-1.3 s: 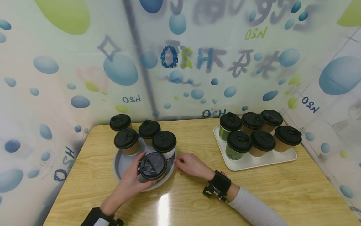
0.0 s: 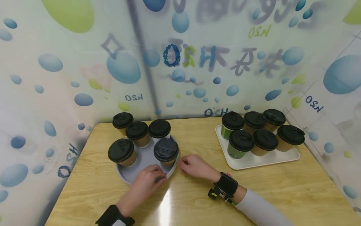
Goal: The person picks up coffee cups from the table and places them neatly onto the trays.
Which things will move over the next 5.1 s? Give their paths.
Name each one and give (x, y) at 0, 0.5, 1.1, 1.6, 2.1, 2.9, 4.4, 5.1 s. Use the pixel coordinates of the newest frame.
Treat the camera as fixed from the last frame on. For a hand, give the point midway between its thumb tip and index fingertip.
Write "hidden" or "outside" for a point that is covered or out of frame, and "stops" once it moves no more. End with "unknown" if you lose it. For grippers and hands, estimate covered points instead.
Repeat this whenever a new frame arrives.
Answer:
brown coffee cup with black lid: (123, 122) (123, 122) (123, 122) (123, 122) (123, 122) (124, 121) (124, 120) (108, 126)
left hand: (163, 179) (165, 175) (122, 147) (101, 126) (107, 120) (119, 116) (119, 119) (102, 122)

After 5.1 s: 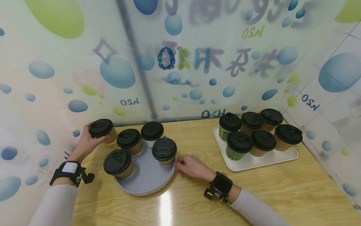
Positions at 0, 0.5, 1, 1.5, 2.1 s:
brown coffee cup with black lid: (103, 131) (85, 140) (73, 143) (91, 145) (136, 170)
left hand: (97, 128) (79, 138) (68, 142) (85, 145) (128, 168)

